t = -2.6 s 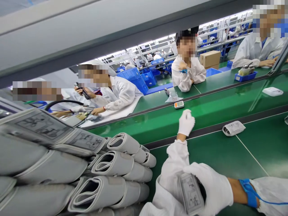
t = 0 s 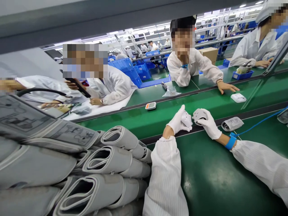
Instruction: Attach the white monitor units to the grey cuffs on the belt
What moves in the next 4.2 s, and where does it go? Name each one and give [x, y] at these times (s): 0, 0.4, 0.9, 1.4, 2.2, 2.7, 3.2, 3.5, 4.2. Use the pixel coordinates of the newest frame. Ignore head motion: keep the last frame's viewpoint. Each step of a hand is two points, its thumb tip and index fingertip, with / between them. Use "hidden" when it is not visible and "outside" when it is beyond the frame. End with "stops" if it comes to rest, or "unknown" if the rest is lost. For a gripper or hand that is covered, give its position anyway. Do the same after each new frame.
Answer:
grey rolled cuff: [198, 117] [197, 118] [198, 119] [206, 116] [195, 121] [191, 122] [193, 124] [194, 125] [194, 126]
white monitor unit: [186, 119] [188, 120] [191, 122] [200, 111] [191, 111] [192, 113] [194, 115] [195, 116] [193, 117]
left hand: [184, 103]/[193, 116] [186, 105]/[192, 117] [192, 106]/[191, 121] unknown

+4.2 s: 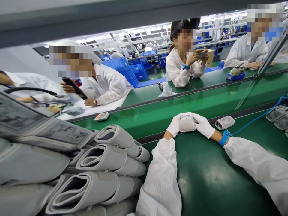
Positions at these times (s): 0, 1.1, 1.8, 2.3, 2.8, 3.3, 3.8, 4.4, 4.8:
grey rolled cuff: [187, 125] [180, 97] [177, 102] stops
white monitor unit: [186, 116] [179, 93] [176, 96] stops
grey rolled cuff: [225, 122] [225, 122] [220, 124] [198, 119] [198, 118] [203, 120] [191, 129] [174, 139] [174, 139]
grey rolled cuff: hidden hidden hidden hidden hidden hidden outside [227, 134] [229, 127]
left hand: [190, 120]/[190, 115] [180, 115]/[180, 108] [181, 115]/[184, 111] [198, 117]/[199, 116] [198, 115]/[196, 116] [204, 123]/[201, 112] [211, 127]/[208, 131] [225, 136]/[223, 126] [226, 136]/[218, 133]
right hand: [190, 122]/[187, 115] [178, 97]/[185, 94] [218, 123]/[222, 113] [192, 126]/[196, 108] [193, 124]/[196, 108] [226, 125]/[236, 109] outside [227, 138]/[235, 136] [235, 118]/[232, 118]

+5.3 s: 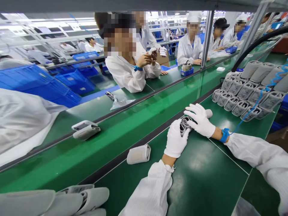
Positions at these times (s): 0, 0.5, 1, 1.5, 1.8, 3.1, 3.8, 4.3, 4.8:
grey rolled cuff: [182, 128] [180, 133] [161, 131] [161, 128] [166, 136] stops
grey rolled cuff: hidden hidden hidden hidden hidden [261, 95] [203, 115] [209, 113] [213, 124]
grey rolled cuff: hidden hidden hidden hidden hidden [225, 110] [191, 128] [196, 129] [167, 124]
grey rolled cuff: hidden hidden hidden hidden hidden hidden [187, 160] [198, 163] [167, 152]
grey rolled cuff: hidden hidden hidden hidden hidden hidden [175, 180] [187, 183] [158, 178]
left hand: [188, 129]/[182, 119] [186, 131]/[183, 125] [167, 122]/[166, 127] [166, 122]/[167, 118] [187, 129]/[186, 124] [232, 137]/[201, 97] [201, 143]/[188, 124] [208, 136]/[201, 128] [175, 126]/[168, 114]
right hand: [187, 124]/[184, 114] [190, 115]/[185, 116] [187, 120]/[185, 110] [185, 123]/[188, 112] [190, 117]/[187, 117] [229, 111]/[242, 87] [198, 122]/[195, 109] [211, 106]/[201, 108] [207, 128]/[211, 111]

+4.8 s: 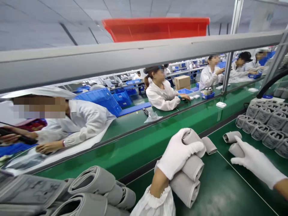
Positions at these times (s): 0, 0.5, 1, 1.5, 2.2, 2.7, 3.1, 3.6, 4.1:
grey rolled cuff: [194, 141] [191, 139] [206, 157] [209, 166] [204, 165] stops
grey rolled cuff: [193, 167] [188, 163] [195, 178] [178, 147] [212, 201] [194, 206] [183, 198] stops
grey rolled cuff: [185, 189] [182, 186] [185, 203] [179, 167] [185, 195] [159, 199] [159, 196] [160, 194] [160, 194]
white monitor unit: [221, 104] [221, 104] [221, 104] [221, 104] [221, 104] [221, 104] [221, 104] [202, 113] [189, 119]
left hand: [201, 144]/[194, 133] [197, 137]/[192, 128] [212, 150]/[206, 154] [173, 121]/[175, 130] [200, 198]/[190, 182] [157, 200]/[155, 195] [155, 213]/[157, 190] [155, 208]/[158, 208] outside/[155, 210]
right hand: [230, 154]/[234, 135] [227, 153]/[236, 127] [208, 181]/[197, 138] [209, 184]/[199, 156] [209, 201]/[196, 179] [195, 210]/[187, 193] [195, 164]/[186, 156] unknown

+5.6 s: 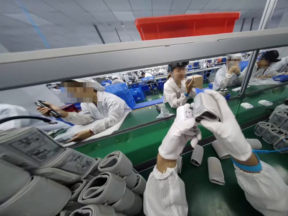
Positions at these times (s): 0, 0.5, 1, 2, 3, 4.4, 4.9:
grey rolled cuff: [207, 108] [204, 116] [206, 106] [198, 120] [190, 121] [183, 128] [184, 136]
white monitor unit: [186, 114] [179, 119] [186, 121] [186, 123] [177, 126] [175, 117] [187, 121]
left hand: [197, 120]/[193, 116] [183, 107]/[183, 112] [177, 103]/[194, 113] [205, 130]/[191, 109] [175, 106]/[187, 119] [185, 125]/[176, 113] [185, 127]/[182, 117]
right hand: [198, 120]/[204, 94] [204, 121]/[195, 98] [203, 112]/[202, 90] [195, 133]/[190, 103] [188, 132]/[186, 109] [192, 120]/[183, 113] [188, 129]/[182, 117]

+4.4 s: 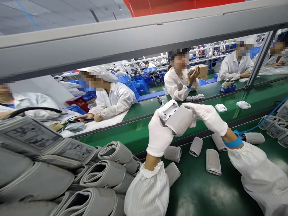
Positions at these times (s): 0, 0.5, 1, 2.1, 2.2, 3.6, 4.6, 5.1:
grey rolled cuff: [180, 121] [180, 129] [176, 131] [175, 131] [174, 130] [173, 130] [170, 121] [171, 115]
white monitor unit: [168, 110] [176, 114] [174, 116] [173, 117] [172, 116] [173, 116] [168, 117] [170, 110]
left hand: [182, 118]/[173, 105] [182, 119]/[179, 109] [177, 118]/[178, 112] [180, 121]/[179, 112] [179, 122]/[179, 112] [185, 127]/[181, 118] [169, 126]/[168, 121] [169, 124]/[167, 120]
right hand: [189, 112]/[181, 105] [185, 122]/[179, 110] [183, 122]/[179, 116] [179, 125]/[174, 115] [179, 125]/[172, 115] [179, 124]/[176, 117] [169, 127]/[172, 124] [177, 115]/[181, 112]

